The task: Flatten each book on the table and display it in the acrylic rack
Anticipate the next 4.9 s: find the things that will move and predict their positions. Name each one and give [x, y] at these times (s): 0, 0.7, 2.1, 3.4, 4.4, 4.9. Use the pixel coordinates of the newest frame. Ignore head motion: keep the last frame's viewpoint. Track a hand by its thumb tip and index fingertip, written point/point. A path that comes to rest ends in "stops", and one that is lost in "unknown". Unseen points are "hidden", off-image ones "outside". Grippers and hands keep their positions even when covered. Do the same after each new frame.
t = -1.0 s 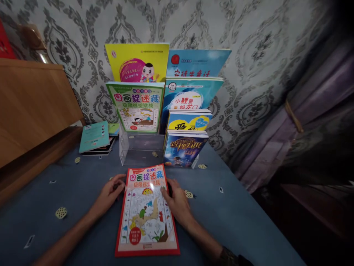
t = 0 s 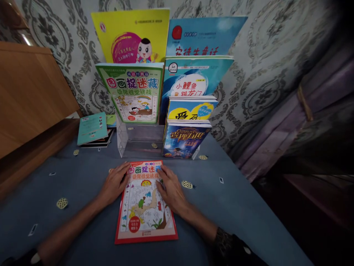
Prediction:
left hand: [128, 174]/[132, 166] [135, 172]/[138, 164] [154, 171]/[160, 163] [154, 172]/[165, 164] [155, 174]/[165, 168] [155, 178]/[168, 171]
right hand: [158, 182]/[155, 170] [158, 182]/[155, 170] [158, 172]/[157, 162] [159, 181]/[157, 169] [161, 187]/[158, 173] [162, 191]/[158, 176]

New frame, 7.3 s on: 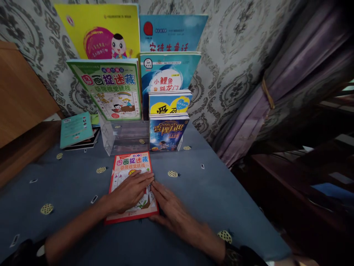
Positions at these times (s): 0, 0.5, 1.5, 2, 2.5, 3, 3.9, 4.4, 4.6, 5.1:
red picture puzzle book: [132, 185] [132, 186] [132, 185] [132, 184] [130, 185] [129, 186] [130, 184] [132, 184] [132, 185] [133, 223]
left hand: [140, 188]/[156, 180] [142, 183]/[155, 178] [148, 179]/[155, 174] [149, 208]/[159, 200] [144, 227]/[156, 212] [123, 246]/[129, 220] [107, 224]/[117, 216] [111, 194]/[118, 183] [118, 176]/[121, 166] [124, 202]/[129, 183]
right hand: [154, 217]/[148, 185] [153, 217]/[147, 185] [151, 216]/[147, 193] [152, 215]/[151, 214] [157, 223]/[150, 221] [155, 223]/[149, 222] [108, 192]/[105, 182] [132, 170]/[129, 160] [139, 171]/[137, 160] [150, 235]/[143, 203]

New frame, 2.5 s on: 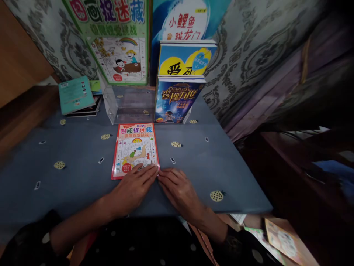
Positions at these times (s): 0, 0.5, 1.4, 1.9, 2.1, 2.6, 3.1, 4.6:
red picture puzzle book: [136, 150] [135, 151] [135, 149] [137, 150] [136, 152] [138, 180] [139, 196] [144, 152]
left hand: [148, 184]/[159, 174] [130, 195]/[135, 178] [116, 179]/[124, 174] [117, 157]/[123, 149] [123, 143]/[126, 135] [129, 164]/[134, 150] [130, 174]/[135, 159] [126, 152]/[127, 144]
right hand: [160, 181]/[154, 179] [159, 181]/[153, 180] [115, 155]/[111, 147] [136, 139]/[134, 130] [143, 140]/[142, 130] [154, 190]/[148, 166] [156, 211]/[147, 191] [159, 152]/[157, 143]

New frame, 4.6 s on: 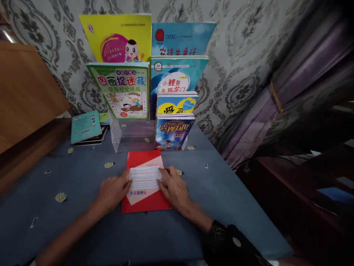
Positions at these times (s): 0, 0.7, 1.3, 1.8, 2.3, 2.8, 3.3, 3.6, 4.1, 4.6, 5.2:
left hand: [128, 181]/[129, 172] [134, 163]/[134, 155] [136, 162]/[137, 155] [143, 161]/[144, 155] [152, 160]/[158, 154] [156, 158]/[162, 153] [158, 162]/[164, 158] [159, 168]/[166, 164] [161, 186]/[170, 181] [160, 212]/[172, 203] [126, 227]/[145, 213]
right hand: [160, 180]/[158, 171] [155, 165]/[153, 156] [155, 166]/[154, 157] [155, 165]/[154, 158] [156, 168]/[155, 158] [156, 168]/[155, 157] [160, 171]/[157, 166] [164, 175]/[158, 171] [170, 194]/[161, 188] [176, 219]/[165, 208] [176, 220]/[165, 212]

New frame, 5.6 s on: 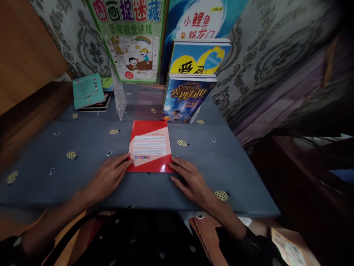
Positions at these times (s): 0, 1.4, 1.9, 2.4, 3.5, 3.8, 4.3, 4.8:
red picture puzzle book: [150, 146] [158, 148] [160, 142] [144, 92] [134, 34] [138, 42] [138, 48] [136, 48]
left hand: [125, 169]/[133, 161] [121, 149]/[135, 139] [132, 126]/[141, 127] [101, 51]/[122, 58] [99, 15]/[103, 29] [105, 26]/[101, 28] [110, 47]/[110, 44] [98, 3]/outside
right hand: [173, 176]/[166, 165] [176, 155]/[174, 141] [171, 142]/[169, 133] [152, 94]/[151, 85] [149, 19]/[154, 20] [155, 8]/[160, 7] [159, 28]/[155, 15] [157, 37]/[153, 24]

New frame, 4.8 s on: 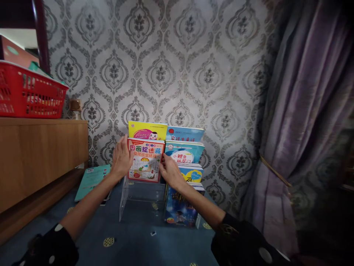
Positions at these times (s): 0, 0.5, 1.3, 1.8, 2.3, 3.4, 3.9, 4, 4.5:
thin teal paperback book: [91, 182] [91, 182] [91, 182] [91, 182] [91, 182] [95, 180] [92, 187] [90, 192] [85, 257]
left hand: [132, 149]/[128, 135] [138, 145]/[138, 137] [165, 145]/[163, 144] [161, 145]/[161, 140] [132, 152]/[132, 152] [106, 190]/[104, 180] [91, 201]/[97, 196] [87, 209]/[93, 205] outside
right hand: [160, 163]/[157, 156] [159, 166]/[158, 157] [155, 167]/[158, 154] [155, 163]/[157, 154] [155, 165]/[157, 155] [149, 256]/[143, 253] [153, 258]/[145, 259] [153, 259]/[146, 259] [151, 258]/[144, 262]

